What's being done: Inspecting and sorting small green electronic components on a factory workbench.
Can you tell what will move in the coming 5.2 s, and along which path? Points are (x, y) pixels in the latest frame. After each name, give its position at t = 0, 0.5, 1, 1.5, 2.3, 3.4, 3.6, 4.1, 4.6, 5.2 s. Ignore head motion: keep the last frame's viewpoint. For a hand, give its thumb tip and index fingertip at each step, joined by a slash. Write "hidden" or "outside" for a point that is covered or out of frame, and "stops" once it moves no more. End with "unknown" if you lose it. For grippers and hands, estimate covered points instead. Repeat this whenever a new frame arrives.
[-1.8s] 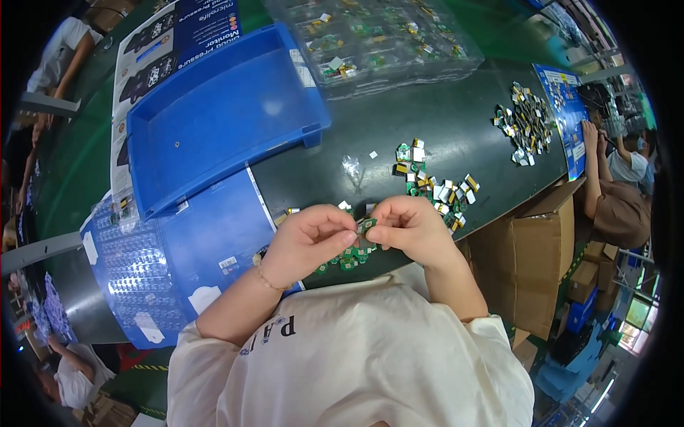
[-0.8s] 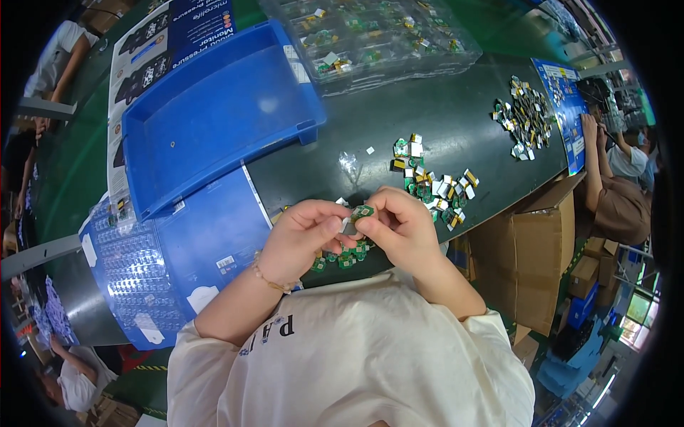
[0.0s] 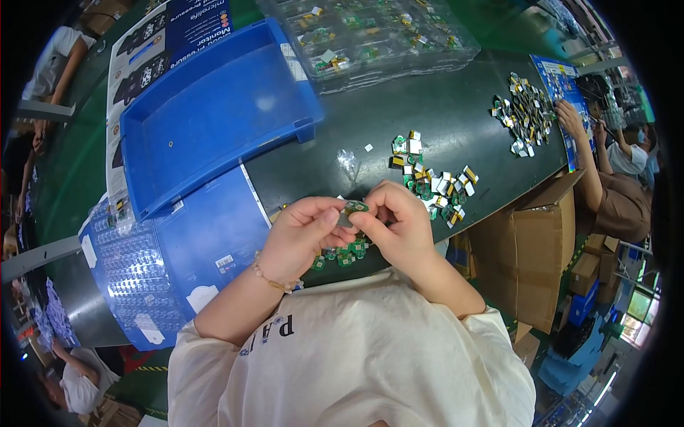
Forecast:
small green circuit board with battery: (352, 212) (349, 212) (346, 210) (337, 193) (336, 195) (321, 186) (328, 192) (299, 181) (329, 211) hidden
bunch of small green circuit boards: (342, 252) (342, 252) (342, 252) (342, 252) (342, 252) (342, 252) (342, 252) (342, 252) (342, 252) (370, 232)
left hand: (328, 212)/(344, 205) (329, 209)/(344, 203) (334, 222)/(338, 212) (321, 206)/(334, 198) (327, 216)/(330, 199) (317, 203)/(325, 181) (324, 208)/(325, 183) (297, 190)/(307, 177) (326, 221)/(331, 202) (357, 270)/(348, 192)
right hand: (351, 218)/(369, 216) (351, 218)/(370, 214) (350, 214)/(369, 209) (345, 206)/(349, 198) (350, 202)/(352, 195) (337, 204)/(340, 191) (340, 199)/(346, 189) (360, 161)/(363, 144) (384, 211)/(382, 200) (357, 241)/(357, 196)

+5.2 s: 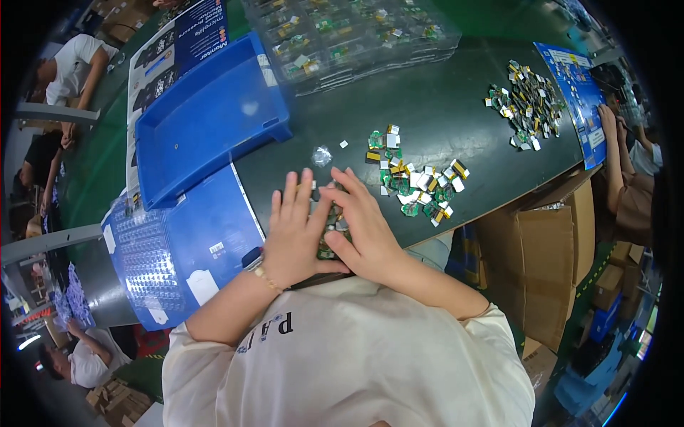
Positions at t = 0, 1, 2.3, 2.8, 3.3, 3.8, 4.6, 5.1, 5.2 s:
bunch of small green circuit boards: (331, 224) (226, 205) (136, 235) stops
small handful of green circuit boards: hidden (340, 219) (323, 222) (242, 268) hidden hidden hidden hidden hidden
left hand: (340, 266)/(328, 188) (232, 199)/(224, 186) (272, 264)/(245, 219) (214, 237)/(239, 241) (99, 247)/(98, 234) (309, 196)/(323, 192) (310, 188)/(320, 185) (313, 189)/(316, 181) (312, 190)/(313, 182)
right hand: (329, 234)/(328, 191) (342, 244)/(336, 200) (322, 211)/(314, 207) (260, 280)/(241, 236) (448, 162)/(448, 145) (378, 167)/(377, 151) (328, 189)/(319, 171) stops

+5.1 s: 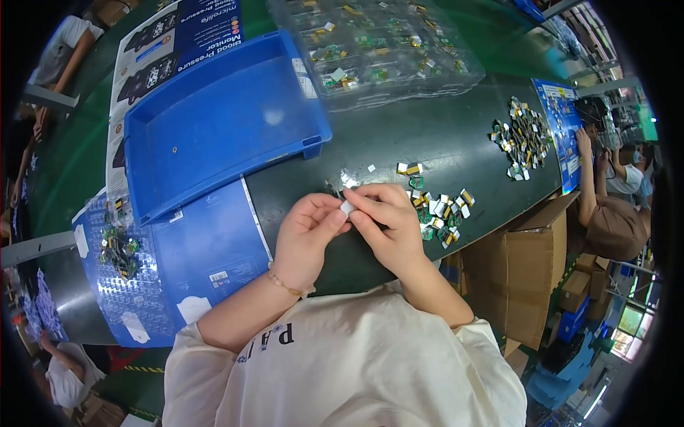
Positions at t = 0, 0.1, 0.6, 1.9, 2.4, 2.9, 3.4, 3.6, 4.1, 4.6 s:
small green circuit board with battery: (342, 201) (341, 202) (341, 203) (358, 225) (369, 231) (370, 237) (372, 227) (370, 227) (368, 227) (365, 227)
left hand: (340, 213)/(341, 205) (339, 214)/(338, 205) (335, 213)/(335, 205) (341, 223)/(350, 215) (352, 237)/(358, 228) (359, 241)/(366, 233) (349, 229)/(365, 225) (347, 226)/(361, 221) stops
right hand: (355, 217)/(348, 195) (353, 219)/(348, 197) (350, 217)/(352, 203) (374, 226)/(361, 214) (379, 234)/(381, 229) (374, 239)/(379, 230) (372, 233)/(378, 230) (369, 232)/(379, 229) stops

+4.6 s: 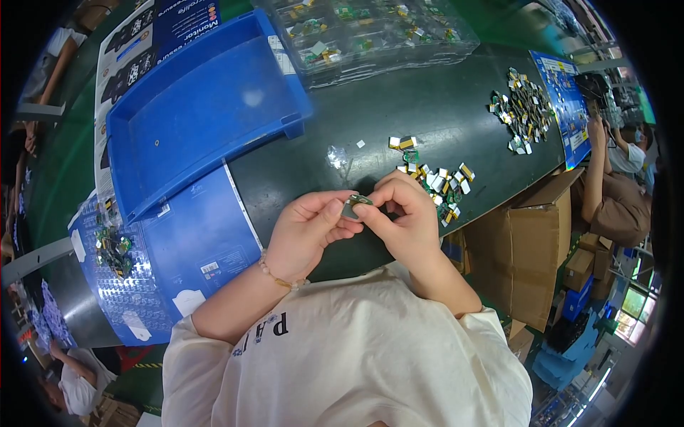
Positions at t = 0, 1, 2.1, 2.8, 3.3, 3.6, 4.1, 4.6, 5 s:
small green circuit board with battery: (356, 206) (353, 199) (333, 180) (312, 171) (283, 155) (317, 182) (350, 184) hidden hidden
left hand: (332, 203)/(351, 196) (337, 214)/(345, 210) (323, 195)/(329, 182) (310, 192)/(310, 171) (275, 173)/(279, 152) (303, 181)/(309, 180) (361, 226)/(369, 190) (389, 208)/(392, 168) (402, 197)/(412, 161)
right hand: (357, 210)/(371, 206) (353, 209)/(366, 180) (359, 194)/(367, 189) (332, 196)/(330, 183) (347, 158)/(349, 154) (352, 150)/(357, 131) (276, 281)/(272, 244) (303, 292)/(272, 255) (310, 276)/(280, 240)

